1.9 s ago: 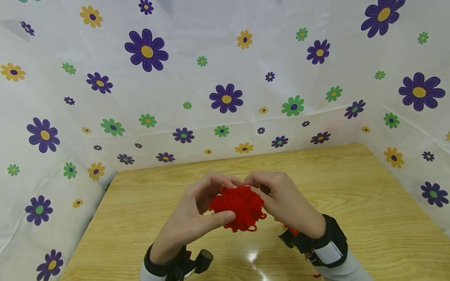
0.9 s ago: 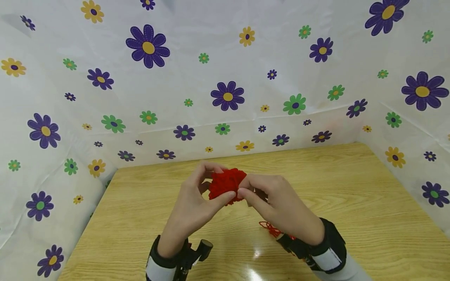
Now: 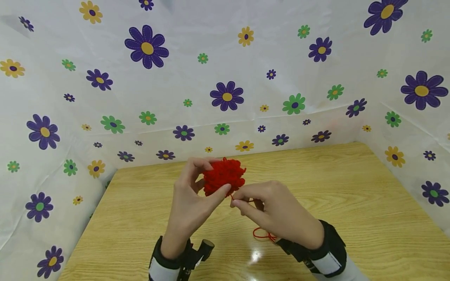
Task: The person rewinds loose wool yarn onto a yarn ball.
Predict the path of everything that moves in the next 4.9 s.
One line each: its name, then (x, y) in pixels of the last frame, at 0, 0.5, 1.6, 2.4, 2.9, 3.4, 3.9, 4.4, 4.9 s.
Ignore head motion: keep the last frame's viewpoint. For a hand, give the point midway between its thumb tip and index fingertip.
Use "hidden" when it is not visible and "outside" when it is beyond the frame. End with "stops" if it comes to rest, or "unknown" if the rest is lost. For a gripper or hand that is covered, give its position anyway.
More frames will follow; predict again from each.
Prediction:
red yarn ball: (224, 177) (228, 181) (240, 210) (226, 187) (219, 176) (223, 173) (225, 172) (233, 189) (239, 203)
loose red yarn strand: (269, 234) (274, 236) (279, 233) (277, 234) (265, 235) (261, 236) (259, 238) (271, 238) (278, 236)
left hand: (215, 175) (219, 179) (231, 204) (211, 182) (205, 175) (208, 177) (214, 180) (226, 192) (231, 200)
right hand: (227, 202) (235, 200) (239, 187) (233, 183) (218, 197) (217, 199) (219, 205) (231, 200) (236, 191)

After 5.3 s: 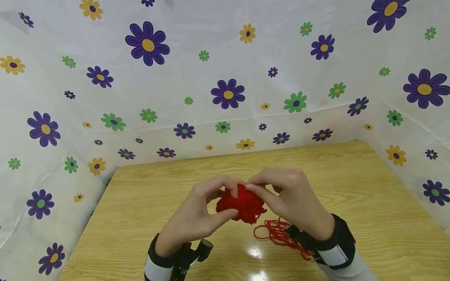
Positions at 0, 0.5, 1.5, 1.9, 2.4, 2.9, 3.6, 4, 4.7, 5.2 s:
red yarn ball: (241, 204) (243, 204) (237, 195) (227, 184) (221, 176) (221, 173) (227, 171) (234, 177) (244, 197) (246, 207)
loose red yarn strand: (279, 233) (281, 233) (280, 233) (278, 233) (276, 233) (272, 235) (266, 239) (270, 237) (279, 236) (280, 235)
left hand: (229, 200) (229, 199) (222, 188) (218, 176) (210, 171) (210, 171) (221, 173) (229, 177) (238, 193) (238, 202)
right hand: (239, 186) (242, 182) (239, 178) (236, 181) (232, 185) (225, 196) (224, 206) (233, 202) (244, 184) (246, 179)

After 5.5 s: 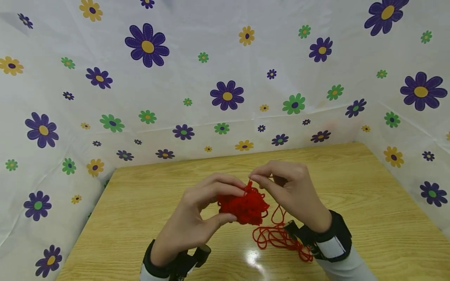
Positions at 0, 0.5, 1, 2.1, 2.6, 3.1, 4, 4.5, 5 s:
red yarn ball: (243, 205) (237, 194) (228, 181) (225, 171) (229, 177) (238, 198) (245, 207) (244, 202) (238, 194)
loose red yarn strand: (278, 236) (278, 236) (272, 236) (266, 238) (270, 238) (277, 236) stops
left hand: (233, 202) (225, 192) (216, 178) (218, 171) (225, 179) (234, 195) (235, 204) (230, 198) (227, 189)
right hand: (244, 177) (239, 179) (232, 186) (227, 201) (234, 199) (240, 190) (242, 182) (241, 180) (237, 184)

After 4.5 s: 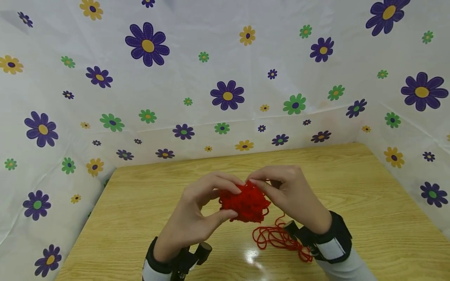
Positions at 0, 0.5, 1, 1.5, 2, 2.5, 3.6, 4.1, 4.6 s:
red yarn ball: (244, 202) (239, 194) (231, 187) (223, 176) (227, 178) (234, 191) (239, 198) (227, 180) (223, 175)
loose red yarn strand: (278, 237) (277, 237) (275, 238) (271, 238) (268, 239) (274, 238) (276, 239) (270, 239) (266, 239)
left hand: (230, 198) (228, 189) (218, 184) (213, 175) (221, 178) (231, 186) (226, 195) (213, 178) (214, 175)
right hand: (241, 180) (237, 184) (236, 188) (230, 197) (230, 203) (237, 192) (239, 179) (230, 189) (228, 197)

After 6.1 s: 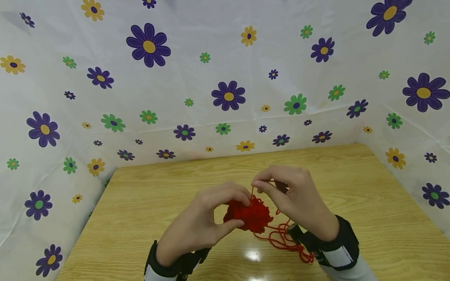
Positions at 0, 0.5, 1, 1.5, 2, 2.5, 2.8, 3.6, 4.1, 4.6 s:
red yarn ball: (247, 213) (246, 210) (233, 185) (228, 175) (228, 172) (234, 186) (234, 198) (246, 214) (245, 204) (239, 200)
loose red yarn strand: (283, 237) (281, 237) (278, 237) (276, 238) (274, 238) (270, 245) (272, 248) (282, 242) (281, 238) (277, 240)
left hand: (238, 210) (231, 206) (217, 182) (212, 174) (218, 174) (226, 188) (230, 198) (233, 213) (228, 205) (223, 202)
right hand: (246, 183) (241, 182) (237, 184) (233, 191) (231, 197) (232, 208) (233, 207) (240, 187) (240, 182) (241, 186)

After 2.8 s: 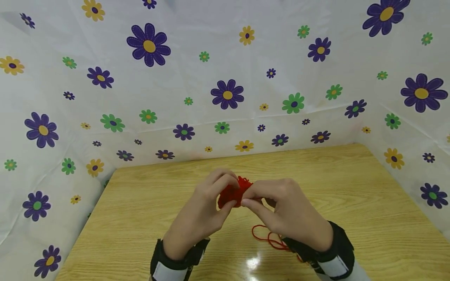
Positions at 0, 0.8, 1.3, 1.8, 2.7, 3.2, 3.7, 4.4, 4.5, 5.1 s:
red yarn ball: (236, 193) (248, 207) (246, 196) (241, 193) (229, 186) (217, 169) (219, 169) (230, 178) (232, 181) (241, 199)
loose red yarn strand: (274, 240) (284, 234) (283, 231) (278, 233) (278, 234) (274, 231) (268, 231) (269, 234) stops
left hand: (231, 194) (235, 206) (230, 198) (225, 195) (223, 179) (209, 165) (213, 165) (227, 175) (228, 178) (235, 195)
right hand: (235, 200) (241, 182) (241, 177) (241, 181) (237, 185) (230, 188) (228, 196) (236, 200) (238, 198) (245, 182)

